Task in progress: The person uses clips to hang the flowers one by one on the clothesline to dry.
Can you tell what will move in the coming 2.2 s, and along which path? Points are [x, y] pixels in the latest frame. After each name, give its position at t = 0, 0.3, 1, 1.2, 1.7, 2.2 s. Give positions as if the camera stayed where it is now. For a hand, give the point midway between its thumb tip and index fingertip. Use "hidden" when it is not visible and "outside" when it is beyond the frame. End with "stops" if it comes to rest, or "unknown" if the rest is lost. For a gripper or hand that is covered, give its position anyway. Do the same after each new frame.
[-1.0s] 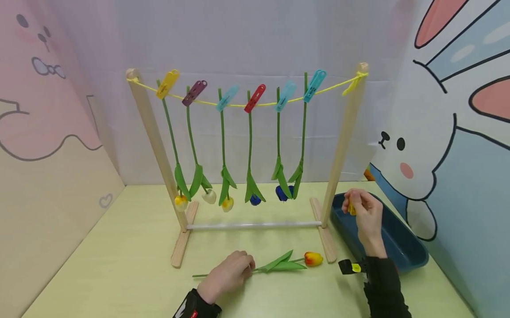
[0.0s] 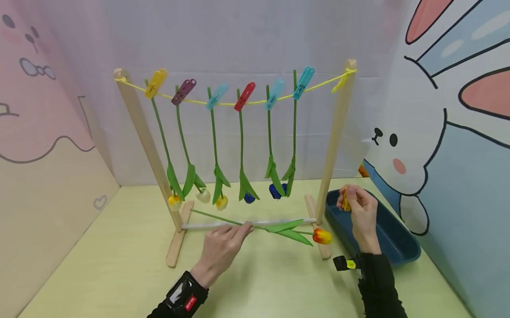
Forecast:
orange-red artificial tulip: [271, 229] [269, 218] [297, 180] [303, 172] [311, 160] [316, 158]
yellow clip: [347, 201] [348, 201] [349, 199] [349, 196] [366, 141] [353, 78]
left hand: [251, 228] [261, 217] [297, 179] [304, 169] [315, 153] [321, 145]
right hand: [343, 190] [345, 189] [347, 188] [348, 187] [361, 133] [351, 67]

